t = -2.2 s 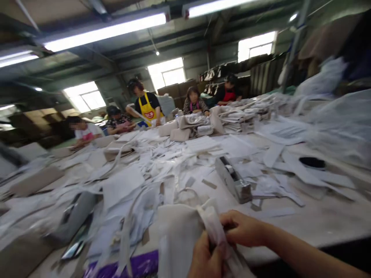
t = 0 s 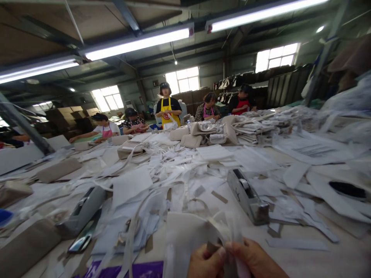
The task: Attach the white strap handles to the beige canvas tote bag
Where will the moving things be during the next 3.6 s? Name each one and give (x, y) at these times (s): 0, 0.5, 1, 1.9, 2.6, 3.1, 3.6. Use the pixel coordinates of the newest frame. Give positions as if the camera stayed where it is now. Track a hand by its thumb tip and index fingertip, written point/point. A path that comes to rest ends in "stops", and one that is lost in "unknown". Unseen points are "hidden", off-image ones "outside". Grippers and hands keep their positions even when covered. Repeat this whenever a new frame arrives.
beige canvas tote bag: (188, 243) (193, 255) (192, 252) (194, 253) (196, 255) (192, 246) (186, 233)
coiled white strap: (226, 251) (232, 256) (234, 256) (232, 256) (234, 256) (230, 256) hidden
left hand: (227, 248)/(228, 259) (237, 254)/(245, 257) (230, 251)/(236, 264) (238, 253)/outside (240, 255)/(243, 263) (240, 258)/(239, 268) (226, 219)/(229, 220)
right hand: (228, 246)/(225, 253) (225, 243)/(224, 245) (235, 252)/(242, 260) (240, 246)/(242, 258) (253, 246)/(266, 263) (238, 268)/(244, 277) (217, 250)/(219, 251)

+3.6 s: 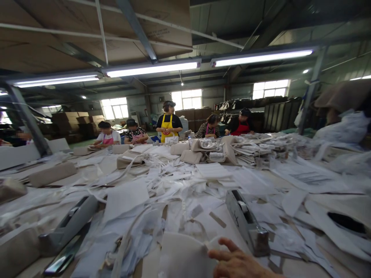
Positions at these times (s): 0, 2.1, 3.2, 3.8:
beige canvas tote bag: (183, 257) outside outside outside

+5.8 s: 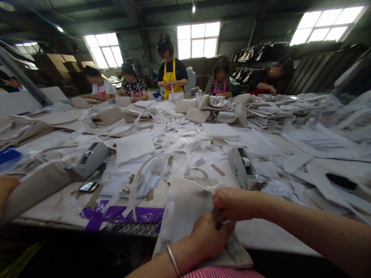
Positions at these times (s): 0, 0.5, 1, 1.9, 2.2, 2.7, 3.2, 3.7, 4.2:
beige canvas tote bag: (188, 216) (189, 214) (188, 212) (196, 211) stops
coiled white strap: (220, 219) (221, 220) (225, 221) (232, 224) (230, 221) (228, 222) stops
left hand: (231, 225)/(229, 220) (230, 224)/(229, 227) (227, 225)/(230, 230) (232, 223)/(229, 231) (232, 217)/(229, 229) (230, 217)/(230, 230) (229, 216)/(232, 229) (227, 215)/(230, 228) (227, 214)/(229, 229)
right hand: (224, 221)/(224, 224) (227, 217)/(227, 218) (224, 219)/(231, 227) (247, 225)/(234, 221) (246, 215)/(237, 207) (232, 213)/(238, 222) (224, 205)/(234, 220) (226, 216)/(233, 224) (231, 221)/(230, 226)

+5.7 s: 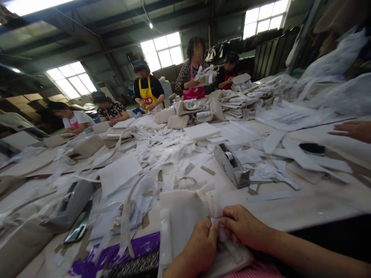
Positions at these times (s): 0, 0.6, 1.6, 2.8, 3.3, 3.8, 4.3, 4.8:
beige canvas tote bag: (185, 225) (187, 224) (187, 224) (187, 222) (186, 214) (185, 213) (187, 226) (186, 227)
coiled white strap: (219, 227) (220, 226) (219, 225) (218, 222) (217, 220) (217, 219) (220, 224) (216, 222)
left hand: (219, 220)/(226, 236) (219, 222)/(225, 234) (219, 220)/(227, 234) (221, 219)/(226, 232) (222, 219)/(221, 229) (221, 218)/(221, 229) (221, 218)/(225, 232) (220, 220)/(226, 228)
right hand: (218, 222)/(225, 229) (226, 225)/(231, 235) (222, 222)/(229, 232) (219, 221)/(225, 231) (245, 162)/(244, 168) (251, 179)/(252, 186) (233, 226)/(237, 235) (222, 219)/(228, 227)

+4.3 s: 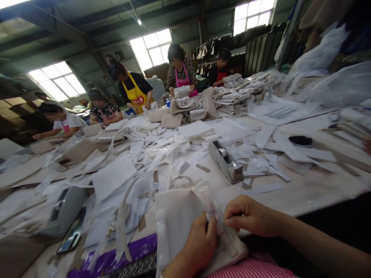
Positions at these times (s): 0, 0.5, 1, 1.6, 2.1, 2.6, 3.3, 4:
coiled white strap: (215, 221) (212, 219) (212, 219) (213, 218) (215, 217) (214, 218) (203, 219) (200, 218)
left hand: (216, 215)/(220, 228) (215, 217)/(221, 224) (214, 219)/(220, 226) (214, 218)/(220, 222) (216, 216)/(220, 224) (215, 221)/(222, 224) (201, 206)/(204, 211) (206, 224)/(204, 214)
right hand: (227, 221)/(232, 230) (217, 216)/(223, 223) (212, 216)/(221, 221) (223, 214)/(222, 220) (223, 212)/(222, 219) (207, 216)/(214, 220) (207, 209)/(201, 211) (204, 216)/(200, 212)

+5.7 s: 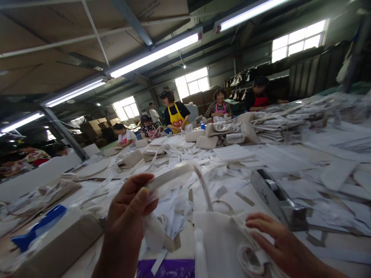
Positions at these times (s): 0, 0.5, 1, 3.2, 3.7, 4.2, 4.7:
beige canvas tote bag: (223, 249) (224, 248) (216, 231) (224, 247) stops
long white strap: (171, 175) (164, 146) (160, 141) (138, 179) (150, 165) (155, 149) (180, 171)
left hand: (149, 186)/(148, 177) (138, 149)/(143, 140) (128, 140)/(126, 133) unknown
right hand: (252, 231)/(245, 226) (213, 208)/(209, 205) (214, 216)/(212, 214) (213, 213)/(217, 219) (211, 212)/(215, 216) (197, 185)/(196, 169) (204, 190)/(202, 188)

